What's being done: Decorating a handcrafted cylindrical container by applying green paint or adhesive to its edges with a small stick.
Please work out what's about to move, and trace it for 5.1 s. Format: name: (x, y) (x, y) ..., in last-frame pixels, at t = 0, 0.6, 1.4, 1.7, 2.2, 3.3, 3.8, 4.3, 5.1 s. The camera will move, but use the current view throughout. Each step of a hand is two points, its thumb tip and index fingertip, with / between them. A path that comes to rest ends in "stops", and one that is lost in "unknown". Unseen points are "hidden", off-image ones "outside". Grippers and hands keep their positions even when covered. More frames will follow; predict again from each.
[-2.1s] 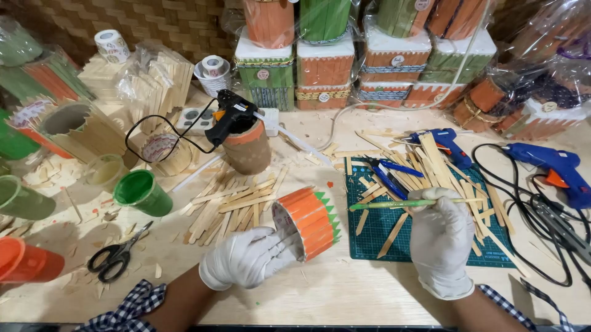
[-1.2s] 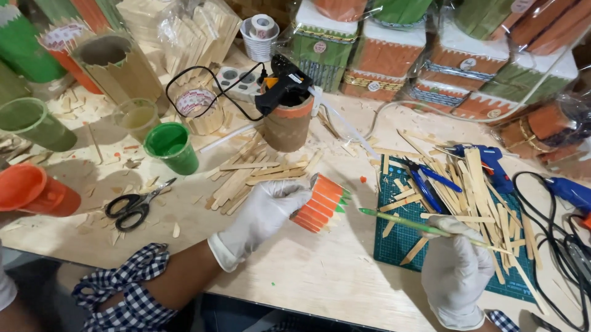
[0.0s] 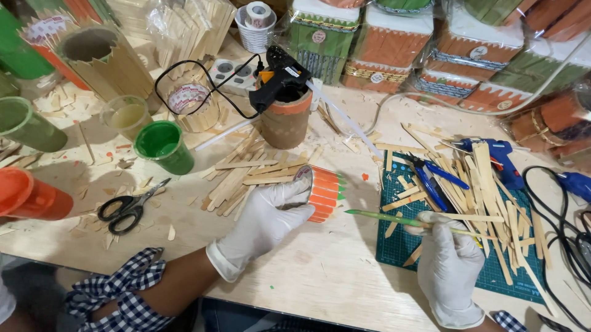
thin green paintbrush: (420, 224) (416, 229) (417, 229) (415, 228) (415, 231) (418, 236) stops
right hand: (438, 226)/(433, 221) (433, 234)/(427, 226) (433, 235)/(430, 227) (429, 236)/(426, 227) (429, 238)/(429, 230) (430, 239)/(430, 235) (433, 243)/(431, 236) (432, 244)/(428, 239) (431, 244)/(423, 237)

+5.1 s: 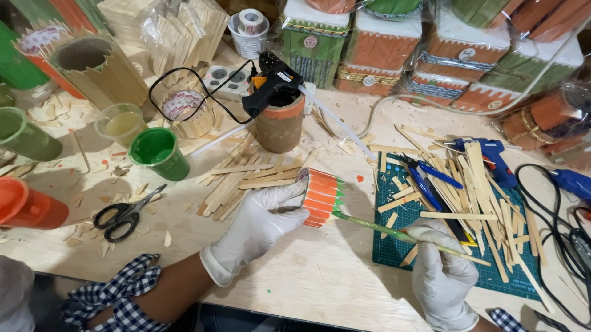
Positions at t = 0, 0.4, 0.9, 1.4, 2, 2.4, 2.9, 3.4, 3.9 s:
thin green paintbrush: (412, 239) (415, 239) (420, 240) (420, 238) (413, 235) (426, 232) (420, 225) (411, 225) (413, 227)
right hand: (424, 242)/(417, 236) (427, 243)/(421, 238) (435, 247)/(431, 239) (433, 242)/(430, 236) (425, 240)/(419, 235) (442, 239)/(438, 227) (437, 230)/(432, 221) (424, 227)/(419, 222) (424, 231)/(421, 223)

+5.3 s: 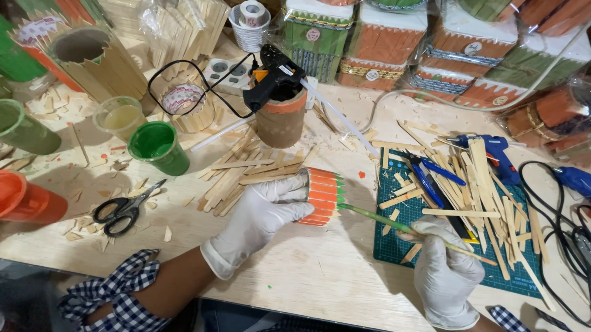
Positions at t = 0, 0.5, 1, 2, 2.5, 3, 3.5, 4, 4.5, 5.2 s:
right hand: (428, 237)/(425, 230) (427, 245)/(425, 235) (426, 243)/(423, 234) (427, 242)/(420, 235) (428, 241)/(421, 233) (428, 242)/(424, 234) (431, 243)/(430, 239) (432, 241)/(429, 232) (430, 243)/(434, 241) (430, 241)/(425, 233)

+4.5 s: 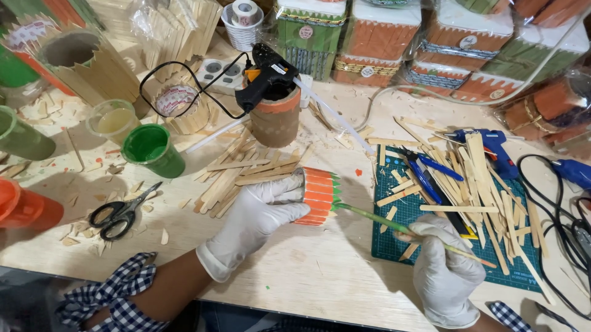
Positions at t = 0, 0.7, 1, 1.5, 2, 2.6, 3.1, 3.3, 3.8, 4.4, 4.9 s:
thin green paintbrush: (416, 235) (414, 234) (424, 235) (421, 231) (440, 221) (453, 223) (447, 226) (440, 226) (425, 229) (425, 228) (428, 232)
left hand: (306, 211)/(302, 176) (307, 210)/(302, 176) (306, 211)/(301, 176) (305, 208)/(301, 174) (309, 200)/(308, 171) (315, 204)/(323, 178) (316, 213)/(319, 191) (314, 218)/(316, 192) (317, 223)/(318, 208) (316, 223)/(315, 207) (316, 221)/(309, 221)
right hand: (427, 240)/(430, 239) (426, 238)/(421, 230) (439, 237)/(432, 231) (437, 235)/(429, 227) (459, 227)/(452, 224) (470, 227)/(461, 218) (466, 229)/(458, 218) (457, 229)/(448, 222) (441, 230)/(438, 224) (437, 230)/(440, 228) (441, 237)/(459, 244)

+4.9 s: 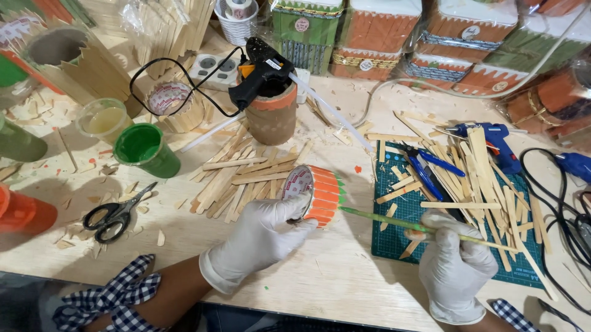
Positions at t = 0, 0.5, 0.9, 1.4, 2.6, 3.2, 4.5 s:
left hand: (313, 220)/(306, 220) (315, 221)/(313, 214) (314, 223)/(323, 206) stops
right hand: (442, 234)/(461, 242) (436, 233)/(435, 228) (442, 236)/(465, 246) (442, 235)/(451, 239) (433, 236)/(451, 247) (437, 238)/(450, 253) (448, 234)/(448, 238)

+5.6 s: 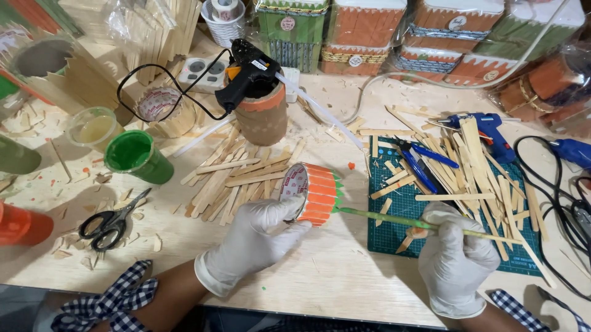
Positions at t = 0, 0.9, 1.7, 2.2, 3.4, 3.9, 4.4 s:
orange and green craft-stick container: (310, 193) (302, 187) (294, 188) (303, 189) (306, 187) stops
thin green paintbrush: (428, 226) (449, 213) (430, 226) (409, 208) (408, 210) (411, 216) (410, 219)
left hand: (310, 226)/(311, 204) (296, 197)/(302, 175) (283, 203)/(281, 164) (295, 208)/(301, 176) stops
right hand: (444, 228)/(442, 226) (473, 206)/(459, 202) (451, 215)/(440, 220) (420, 211)/(407, 197) (416, 215)/(411, 206) (418, 220)/(416, 209) (416, 222)/(411, 214)

